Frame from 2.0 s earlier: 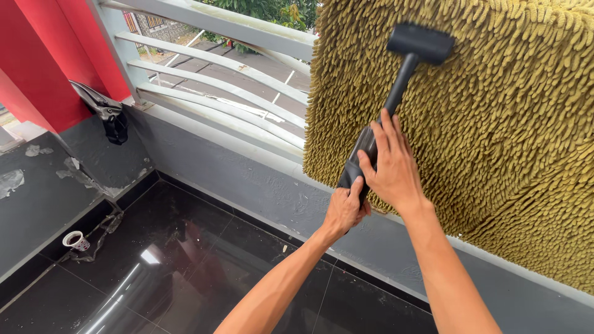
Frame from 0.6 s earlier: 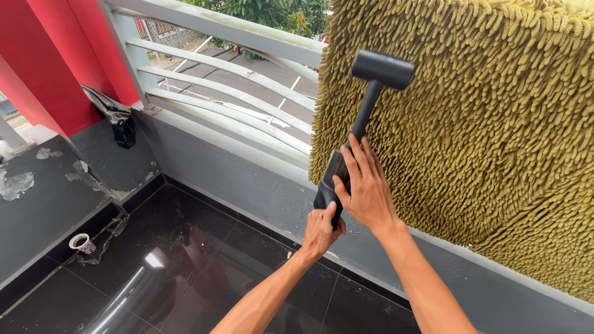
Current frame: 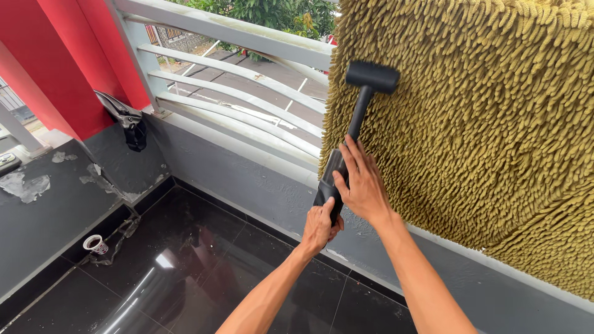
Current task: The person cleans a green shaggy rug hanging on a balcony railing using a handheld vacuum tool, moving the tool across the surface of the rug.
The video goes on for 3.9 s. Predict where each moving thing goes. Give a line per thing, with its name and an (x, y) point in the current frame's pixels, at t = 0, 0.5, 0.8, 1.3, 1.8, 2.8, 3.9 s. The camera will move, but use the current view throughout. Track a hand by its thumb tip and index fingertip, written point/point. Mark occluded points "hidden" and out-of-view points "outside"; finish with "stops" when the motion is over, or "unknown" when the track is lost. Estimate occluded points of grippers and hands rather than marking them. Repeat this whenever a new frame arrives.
black handheld vacuum cleaner: (349, 146) (379, 118) (403, 129) (394, 154) (441, 138) (471, 162) (492, 168)
left hand: (330, 196)/(339, 229) (357, 185)/(365, 219) (379, 189)/(386, 224) (368, 214)/(372, 247) (415, 199)/(419, 236) (441, 223)/(445, 263) (453, 229)/(466, 268)
right hand: (336, 173)/(343, 144) (361, 154)/(372, 123) (385, 158)/(398, 130) (373, 191)/(386, 159) (423, 168)/(436, 139) (442, 196)/(469, 162) (468, 197)/(489, 169)

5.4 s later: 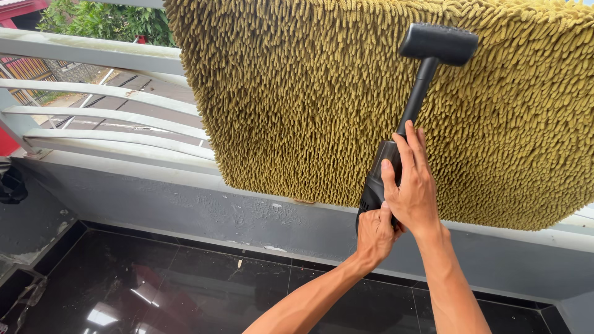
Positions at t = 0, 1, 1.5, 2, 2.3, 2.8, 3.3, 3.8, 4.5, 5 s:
black handheld vacuum cleaner: (401, 133) (408, 149) (410, 165) (426, 152) (426, 153) (424, 174) (431, 175) (456, 182) (463, 194) (498, 160)
left hand: (384, 199)/(399, 234) (390, 214)/(401, 248) (394, 223)/(404, 257) (405, 211)/(414, 242) (409, 208)/(419, 240) (402, 230)/(408, 254) (414, 230)/(419, 256) (435, 239)/(438, 263) (440, 242)/(444, 272) (468, 215)/(469, 242)
right hand: (385, 161)/(396, 136) (391, 179)/(402, 155) (394, 189)/(405, 168) (412, 175)/(422, 155) (411, 173)/(424, 154) (407, 196)/(420, 177) (415, 194)/(427, 176) (438, 200)/(452, 183) (454, 210)/(460, 196) (487, 177)/(492, 162)

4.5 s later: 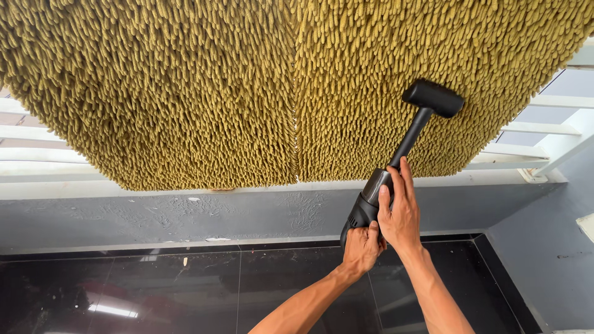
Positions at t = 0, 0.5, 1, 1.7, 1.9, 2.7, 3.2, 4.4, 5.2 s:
black handheld vacuum cleaner: (393, 164) (423, 124) (382, 165) (392, 143) (381, 162) (370, 144) (370, 149) (339, 116) (324, 136)
left hand: (374, 219)/(382, 248) (398, 188)/(403, 215) (361, 219)/(366, 248) (375, 203)/(383, 233) (363, 219)/(371, 249) (357, 209)/(366, 237) (354, 214)/(361, 240) (332, 201)/(343, 224) (319, 220)/(331, 243)
right hand: (383, 186)/(389, 168) (412, 148)/(417, 127) (374, 187)/(379, 170) (383, 166)/(388, 147) (372, 184)/(377, 166) (357, 166)/(365, 149) (359, 172)/(363, 155) (312, 163)/(330, 121) (299, 184)/(313, 144)

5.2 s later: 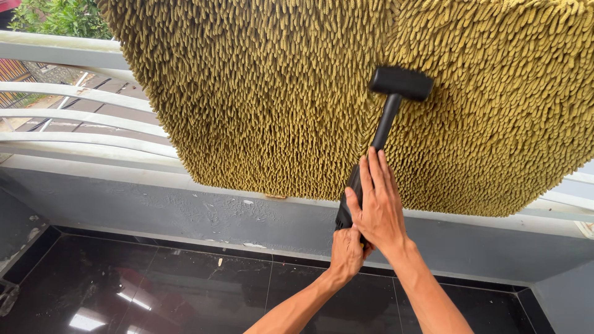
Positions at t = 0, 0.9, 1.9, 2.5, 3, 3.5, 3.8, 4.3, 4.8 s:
black handheld vacuum cleaner: (374, 151) (364, 165) (349, 168) (358, 135) (358, 161) (356, 139) (346, 163) (354, 121) (336, 173)
left hand: (360, 225)/(368, 251) (345, 229)/(359, 261) (335, 234)/(349, 264) (347, 203)/(360, 235) (349, 235)/(355, 260) (345, 208)/(359, 241) (331, 225)/(348, 257) (340, 194)/(361, 228) (321, 230)/(338, 262)
right hand: (349, 188)/(365, 155) (342, 200)/(353, 170) (328, 203)/(337, 175) (338, 164)/(348, 138) (336, 196)/(345, 168) (338, 173)/(352, 143) (333, 196)/(340, 167) (336, 144)/(353, 104) (325, 191)/(336, 159)

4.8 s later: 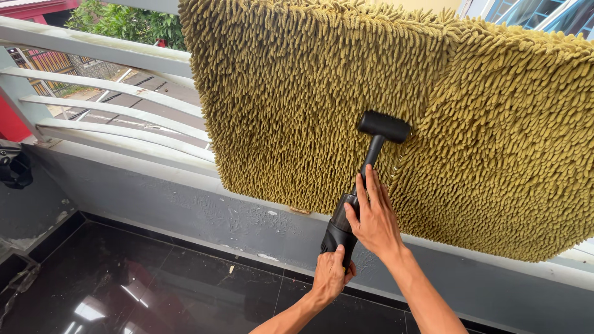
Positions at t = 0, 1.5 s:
black handheld vacuum cleaner: (359, 186) (358, 141)
left hand: (339, 241)/(353, 275) (333, 210)/(346, 241)
right hand: (347, 203)/(361, 173) (333, 167)/(352, 137)

